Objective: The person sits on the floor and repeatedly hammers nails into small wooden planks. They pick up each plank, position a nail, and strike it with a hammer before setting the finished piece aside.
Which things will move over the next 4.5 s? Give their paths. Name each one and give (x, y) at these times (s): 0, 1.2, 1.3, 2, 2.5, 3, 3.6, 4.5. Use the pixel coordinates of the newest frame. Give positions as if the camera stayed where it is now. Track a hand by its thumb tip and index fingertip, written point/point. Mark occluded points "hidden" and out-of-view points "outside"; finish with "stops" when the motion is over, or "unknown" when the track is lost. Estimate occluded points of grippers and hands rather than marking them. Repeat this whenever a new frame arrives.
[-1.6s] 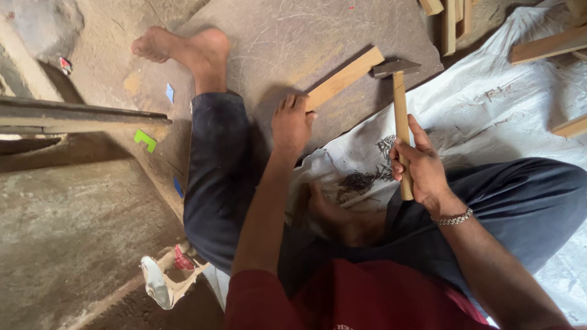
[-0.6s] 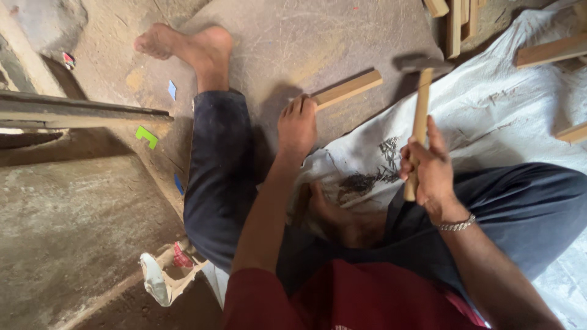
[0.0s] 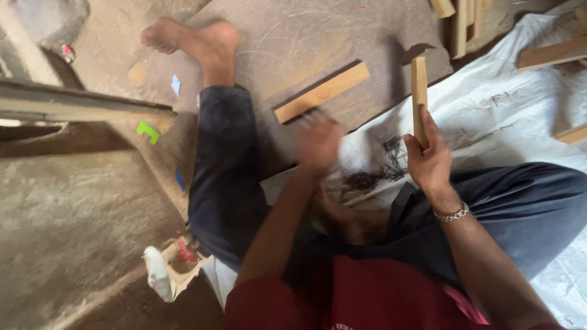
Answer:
wooden-handled hammer: (419, 99) (399, 108) (400, 108) (404, 101) (404, 102) (404, 100) (404, 99) (387, 82)
small metal nail: hidden hidden hidden (361, 116) (350, 76) (355, 67) stops
left hand: (342, 132)/(341, 127) (388, 180)/(387, 179) (387, 178)/(386, 179) (357, 112)/(358, 105) (348, 77)/(350, 70) (354, 68)/(356, 59) (353, 68)/(357, 58) (354, 72)/(337, 47)
right hand: (406, 133)/(427, 101) (395, 145)/(410, 115) (396, 143)/(411, 113) (399, 138)/(416, 109) (399, 138)/(416, 110) (399, 137)/(415, 109) (400, 137)/(416, 110) (390, 126)/(399, 94)

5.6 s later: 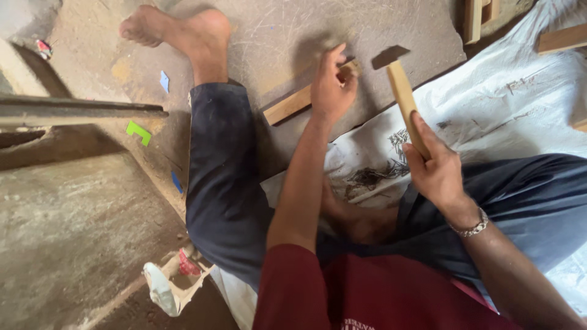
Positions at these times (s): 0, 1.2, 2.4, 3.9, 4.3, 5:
wooden-handled hammer: (406, 105) (410, 108) (411, 107) (400, 104) (382, 100) (398, 105)
light wooden plank: (309, 95) (309, 95) (309, 95) (309, 95) (309, 95) (311, 109)
small metal nail: hidden hidden (377, 153) (354, 79) (350, 75) hidden
left hand: (352, 74)/(342, 48) (383, 193)/(385, 181) (376, 154)/(375, 144) (350, 82)/(346, 61) (347, 81)/(328, 51) (339, 87)/(320, 52)
right hand: (404, 145)/(418, 112) (403, 148)/(424, 117) (406, 147)/(428, 116) (402, 149)/(413, 117) (391, 144)/(393, 110) (399, 145)/(413, 119)

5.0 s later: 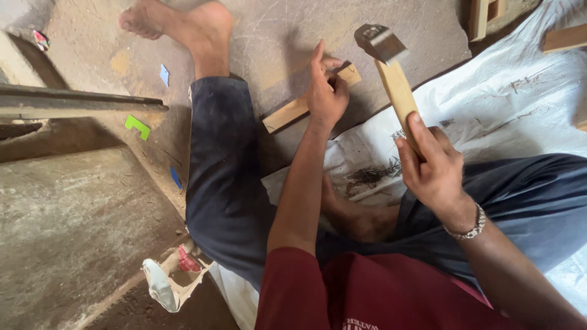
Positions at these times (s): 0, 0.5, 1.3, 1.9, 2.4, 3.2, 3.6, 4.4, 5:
wooden-handled hammer: (401, 97) (417, 108) (432, 118) (427, 136) (432, 108) (408, 97) (404, 114) (422, 117) (415, 114)
light wooden plank: (310, 101) (316, 108) outside hidden hidden hidden hidden hidden hidden
striped wooden plank: hidden hidden hidden outside (424, 10) (320, 96) stops
left hand: (339, 77)/(320, 41) (339, 81)/(328, 52) outside (486, 40)/(466, 47) (374, 81)/(372, 77) (381, 195)/(386, 181) (384, 187)/(387, 185) (363, 60)/(365, 48) (360, 61)/(364, 50)
right hand: (401, 139)/(416, 112) (410, 149)/(430, 116) (427, 135)/(435, 109) (421, 139)/(423, 112) (423, 138)/(432, 107) (404, 141)/(420, 104) (402, 156)/(418, 120) (415, 152)/(428, 117) (409, 151)/(426, 119)

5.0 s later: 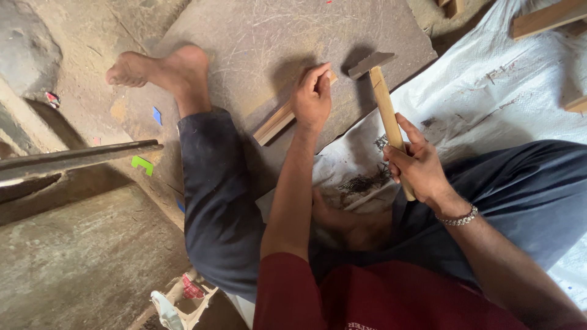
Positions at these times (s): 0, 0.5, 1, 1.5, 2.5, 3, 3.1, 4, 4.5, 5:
wooden-handled hammer: (387, 116) (361, 95) (364, 98) (389, 95) (394, 116) (388, 123) (385, 128) (371, 113) (375, 122) (391, 110)
striped wooden plank: (292, 110) (292, 110) (292, 110) (290, 115) (302, 99) (287, 117) stops
small metal nail: hidden hidden hidden hidden hidden hidden hidden hidden (367, 166) (319, 97)
left hand: (326, 74)/(327, 64) (326, 75)/(300, 50) (326, 78)/(296, 53) (320, 85)/(297, 54) (273, 90)/(248, 81) (354, 171)/(346, 162) (369, 184)/(363, 172) (362, 168)/(355, 171) (361, 166)/(368, 158) (320, 100)/(322, 98)
right hand: (386, 151)/(399, 118) (371, 141)/(376, 106) (371, 138)/(375, 108) (381, 141)/(396, 121) (390, 155)/(404, 119) (388, 160)/(396, 127) (389, 166)/(393, 133) (381, 153)/(384, 122) (382, 161)/(386, 126) (390, 153)/(404, 114)

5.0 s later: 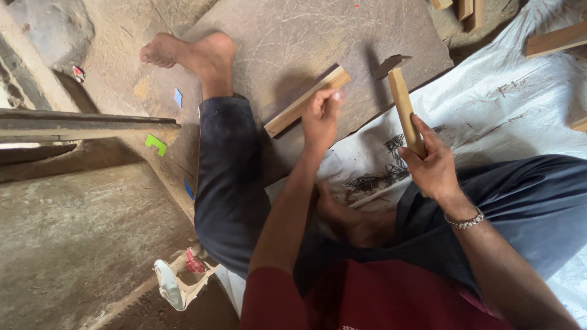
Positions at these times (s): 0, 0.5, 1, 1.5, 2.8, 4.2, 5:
wooden-handled hammer: (405, 110) (404, 108) (400, 108) (393, 107) (379, 82) (422, 132) (409, 128)
small metal nail: (338, 93) (340, 69) (339, 69) (340, 72) hidden hidden hidden
left hand: (337, 96)/(340, 94) (338, 70)/(337, 65) (337, 70)/(337, 63) (341, 75)/(332, 57) (331, 79)/(309, 53) outside (474, 38)/(469, 49)
right hand: (399, 151)/(416, 116) (398, 150)/(414, 116) (394, 147)/(412, 113) (391, 145)/(401, 111) (378, 124)/(390, 97) (414, 142)/(420, 116) (404, 142)/(409, 116)

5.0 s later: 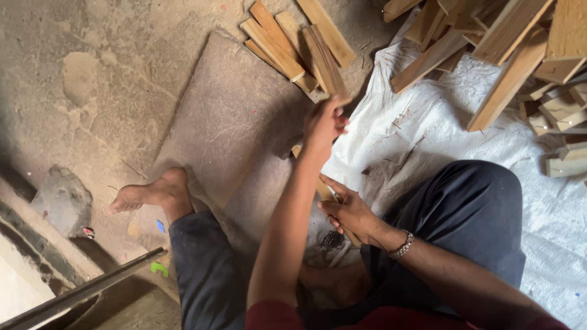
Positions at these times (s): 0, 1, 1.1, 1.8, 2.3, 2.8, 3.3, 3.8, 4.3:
wooden-handled hammer: (323, 190) (324, 194) (326, 194) (311, 188) (306, 188) (321, 193) (319, 189) (318, 187) (288, 183)
dark-grained wooden plank: (327, 66) (238, 196) (241, 194) (249, 194) stops
small metal nail: hidden hidden hidden hidden hidden (293, 212) (258, 162) stops
left hand: (336, 98)/(342, 103) (244, 213)/(223, 204) (245, 206)/(230, 197) (345, 247)/(337, 238) (346, 247)/(347, 244) (290, 212)/(289, 204) (256, 162)/(254, 158) (254, 163)/(252, 158) (260, 163)/(240, 155)
right hand: (320, 207)/(321, 177) (328, 225)/(334, 189) (328, 224)/(335, 187) (318, 219)/(326, 187) (319, 220)/(319, 187) (329, 224)/(329, 188) (327, 214)/(323, 188) (328, 213)/(323, 189) (307, 221)/(303, 190)

